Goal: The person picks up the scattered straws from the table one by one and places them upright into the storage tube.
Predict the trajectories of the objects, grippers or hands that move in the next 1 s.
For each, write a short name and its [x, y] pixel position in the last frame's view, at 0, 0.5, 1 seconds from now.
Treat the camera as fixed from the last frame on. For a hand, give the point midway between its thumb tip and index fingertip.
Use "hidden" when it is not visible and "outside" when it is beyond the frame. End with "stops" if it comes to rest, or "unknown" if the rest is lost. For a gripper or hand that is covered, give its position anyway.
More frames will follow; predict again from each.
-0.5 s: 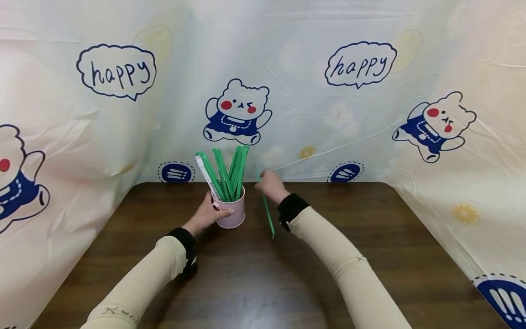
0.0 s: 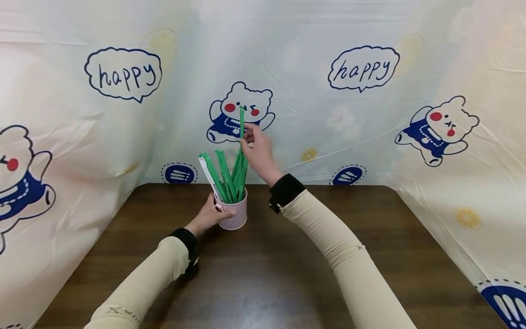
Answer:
green wrapped straw: [242, 146] [234, 169] [232, 177]
right hand: [235, 133] [228, 160] [224, 174]

